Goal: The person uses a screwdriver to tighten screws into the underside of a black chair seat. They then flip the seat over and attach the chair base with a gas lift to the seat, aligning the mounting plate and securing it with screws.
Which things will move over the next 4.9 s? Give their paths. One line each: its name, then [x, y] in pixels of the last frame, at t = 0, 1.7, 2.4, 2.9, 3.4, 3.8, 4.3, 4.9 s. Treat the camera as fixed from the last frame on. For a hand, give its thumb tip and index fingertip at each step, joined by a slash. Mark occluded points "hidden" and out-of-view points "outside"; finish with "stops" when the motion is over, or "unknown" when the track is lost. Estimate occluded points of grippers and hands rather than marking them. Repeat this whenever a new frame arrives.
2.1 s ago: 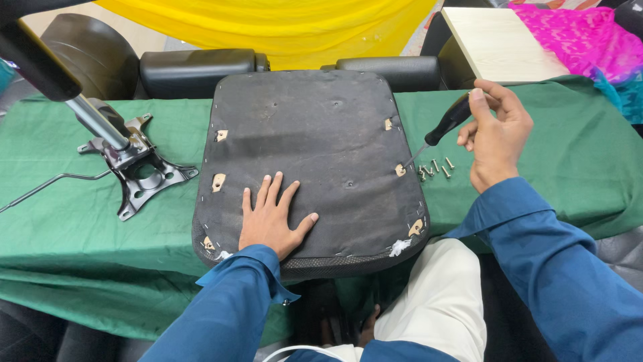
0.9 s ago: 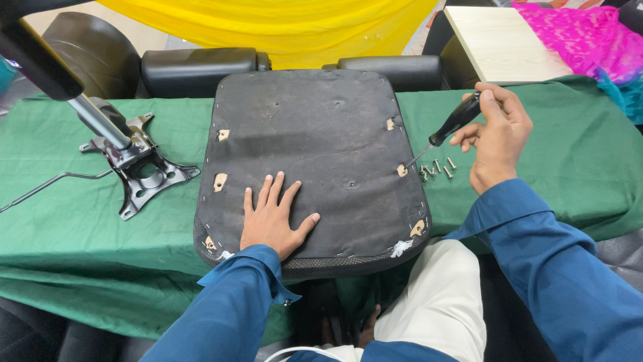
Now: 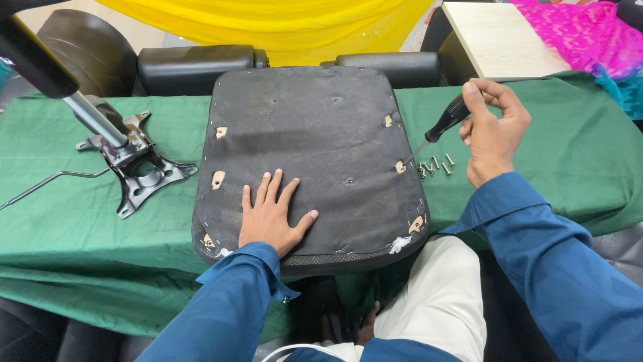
right hand: [469, 87]/[470, 85] [471, 85]/[469, 82] [473, 88]/[469, 79] [472, 86]/[470, 81] [466, 85]/[467, 79] [474, 83]/[470, 84] [483, 91]/[475, 81] [480, 87]/[470, 81]

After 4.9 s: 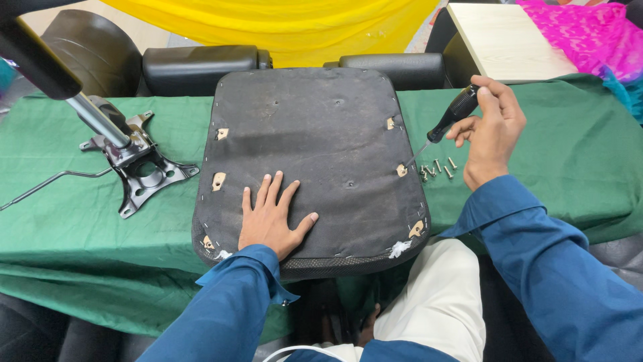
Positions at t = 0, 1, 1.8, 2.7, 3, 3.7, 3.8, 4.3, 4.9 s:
right hand: [484, 89]/[474, 83] [478, 93]/[469, 80] [471, 87]/[471, 86] [480, 93]/[475, 82] [471, 87]/[473, 83] [463, 90]/[472, 78] [471, 93]/[472, 81] [473, 91]/[471, 77] [476, 92]/[474, 79]

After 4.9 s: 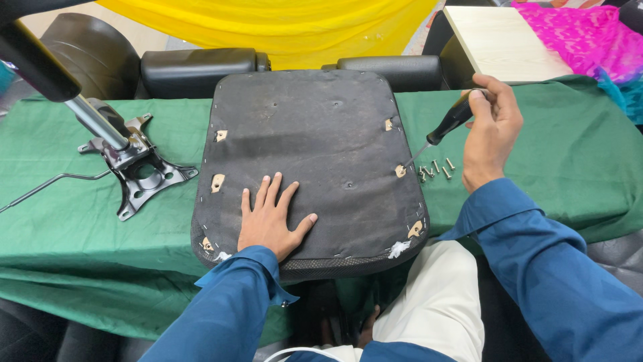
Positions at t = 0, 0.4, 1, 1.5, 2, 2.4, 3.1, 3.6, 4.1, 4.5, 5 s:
black-handled screwdriver: [441, 131] [440, 131] [442, 131] [441, 131] [439, 130] [440, 130] [411, 107] [347, 162] [357, 158] stops
right hand: [474, 94]/[472, 81] [462, 92]/[467, 81] [471, 92]/[474, 83] [468, 96]/[474, 81] [458, 92]/[466, 83] [465, 92]/[464, 81] [437, 105]/[444, 88] [355, 191]/[358, 178] [397, 172]/[404, 168] [398, 171]/[403, 166] [398, 172]/[399, 162]

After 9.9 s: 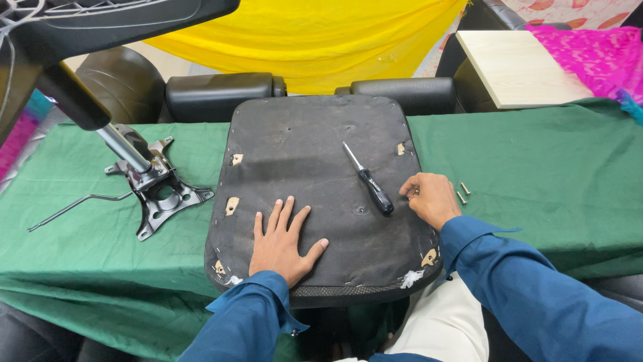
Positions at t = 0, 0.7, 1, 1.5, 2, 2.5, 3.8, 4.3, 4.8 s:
right hand: [416, 198]/[403, 190] [413, 198]/[412, 193] stops

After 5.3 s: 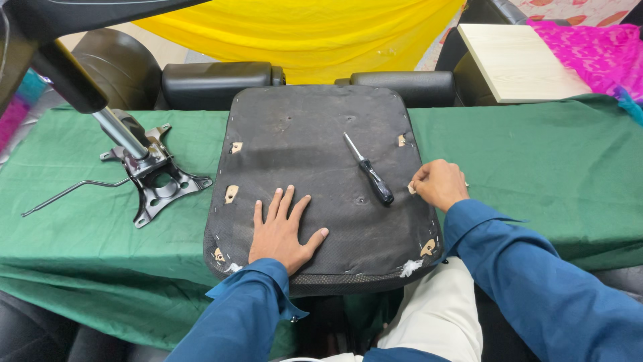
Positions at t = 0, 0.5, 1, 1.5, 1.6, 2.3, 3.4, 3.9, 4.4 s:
silver screw: hidden hidden hidden [389, 166] [383, 165] [387, 162] [472, 170] [467, 158] [473, 172]
left hand: [325, 232]/[306, 196] [324, 233]/[306, 196] [325, 233]/[305, 197] [324, 214]/[302, 192] [330, 189]/[311, 182] [382, 168]/[380, 165] [354, 194]/[335, 160] stops
right hand: [415, 186]/[414, 184] [417, 188]/[413, 185] [418, 184]/[412, 181] [392, 162]/[391, 162] [390, 169]/[387, 164] [393, 173]/[389, 161] [467, 174]/[467, 168] [456, 159]/[460, 150] [372, 183]/[383, 158]

